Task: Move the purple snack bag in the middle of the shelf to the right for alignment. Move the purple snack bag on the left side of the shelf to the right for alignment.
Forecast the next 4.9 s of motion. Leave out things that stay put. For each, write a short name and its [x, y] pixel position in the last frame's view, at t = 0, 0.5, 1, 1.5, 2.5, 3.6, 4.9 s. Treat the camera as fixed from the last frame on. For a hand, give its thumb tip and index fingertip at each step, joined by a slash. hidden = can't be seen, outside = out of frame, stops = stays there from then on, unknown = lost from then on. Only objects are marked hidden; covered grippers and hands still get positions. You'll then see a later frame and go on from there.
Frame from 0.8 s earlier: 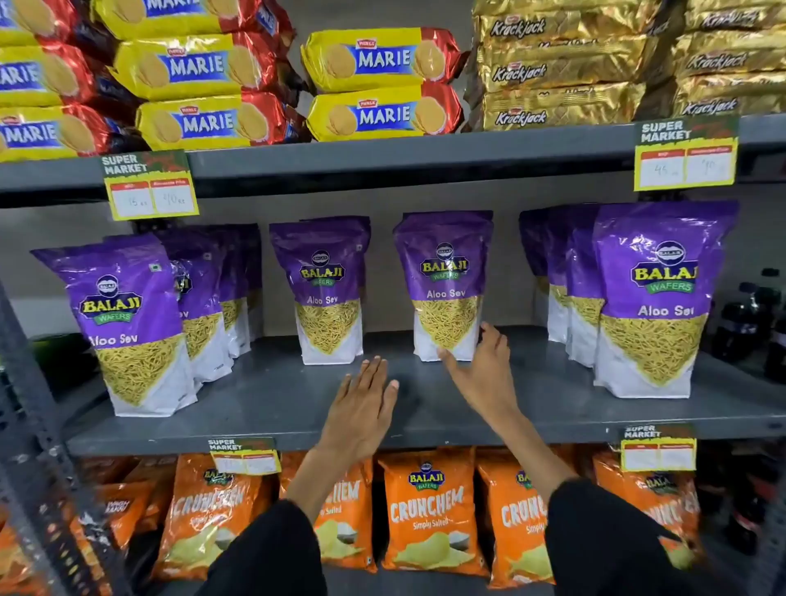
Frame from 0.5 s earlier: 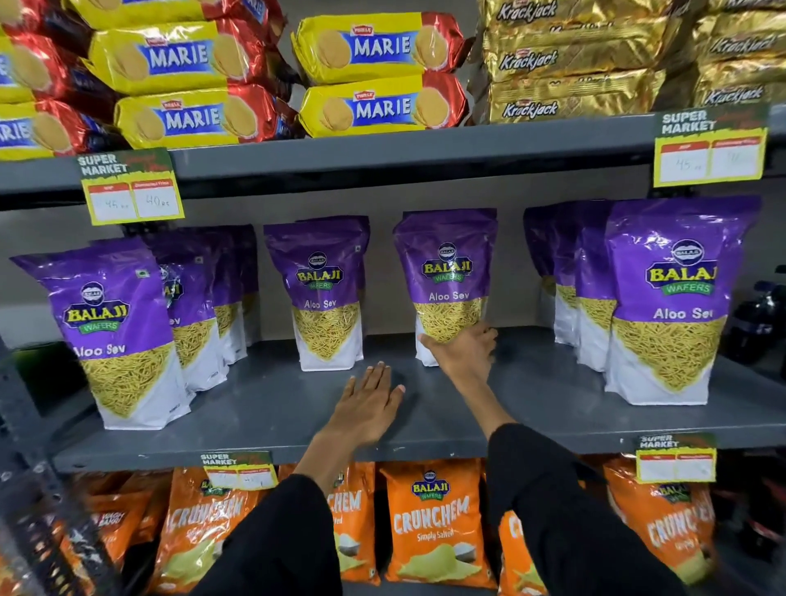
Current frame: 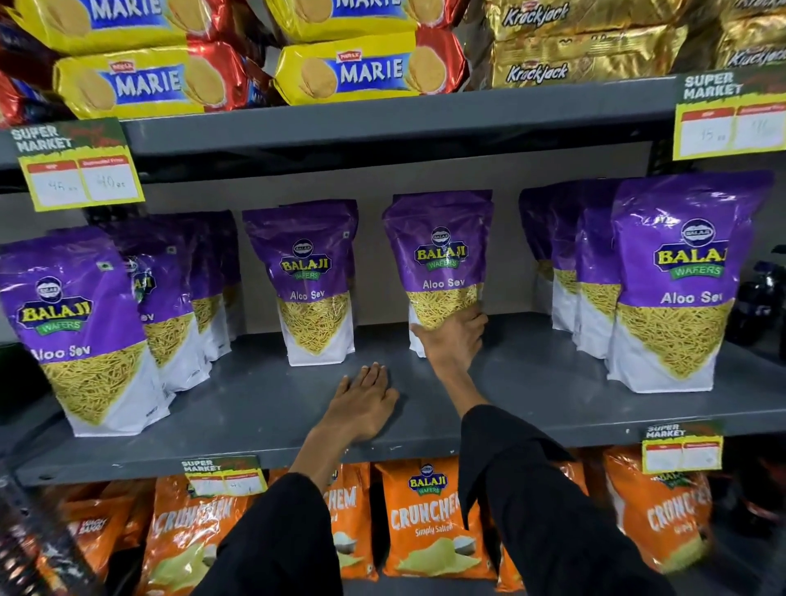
purple Balaji Aloo Sev bag: [440, 278] [442, 277] [455, 293] [471, 303] [468, 300] stops
left hand: [391, 387]/[382, 364] [390, 386]/[382, 364] [393, 387]/[382, 365] [393, 394]/[383, 372] [393, 394]/[383, 372] [287, 397]/[292, 382] [235, 403]/[240, 378]
right hand: [409, 329]/[481, 307] [412, 334]/[485, 313] [423, 358]/[510, 331] [432, 372]/[526, 346] [428, 371]/[517, 345] [337, 383]/[383, 346] [268, 351]/[343, 318]

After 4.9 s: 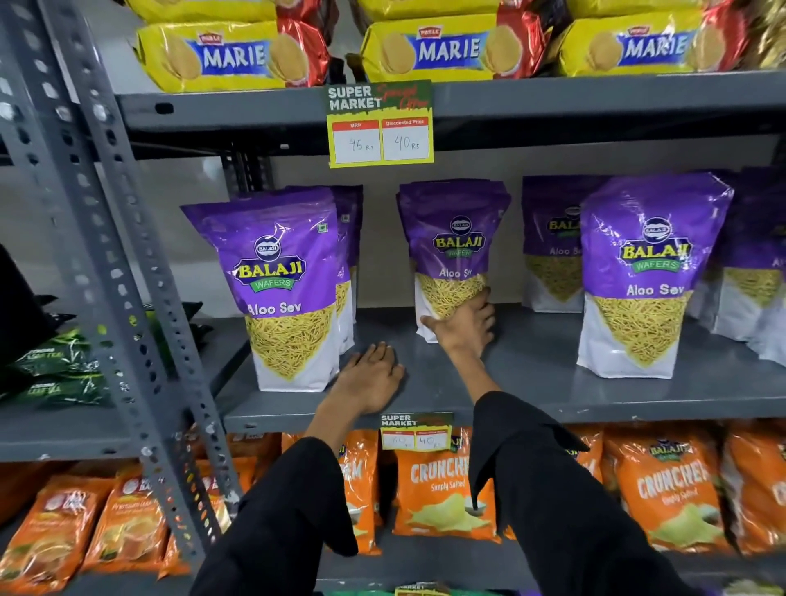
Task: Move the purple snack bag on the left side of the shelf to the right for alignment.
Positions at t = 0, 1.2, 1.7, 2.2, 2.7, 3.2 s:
purple Balaji Aloo Sev bag: [454, 262] [469, 291] [469, 290] [465, 284] stops
right hand: [419, 320]/[492, 292] [425, 365]/[513, 329] [430, 372]/[513, 328] [426, 360]/[506, 323] stops

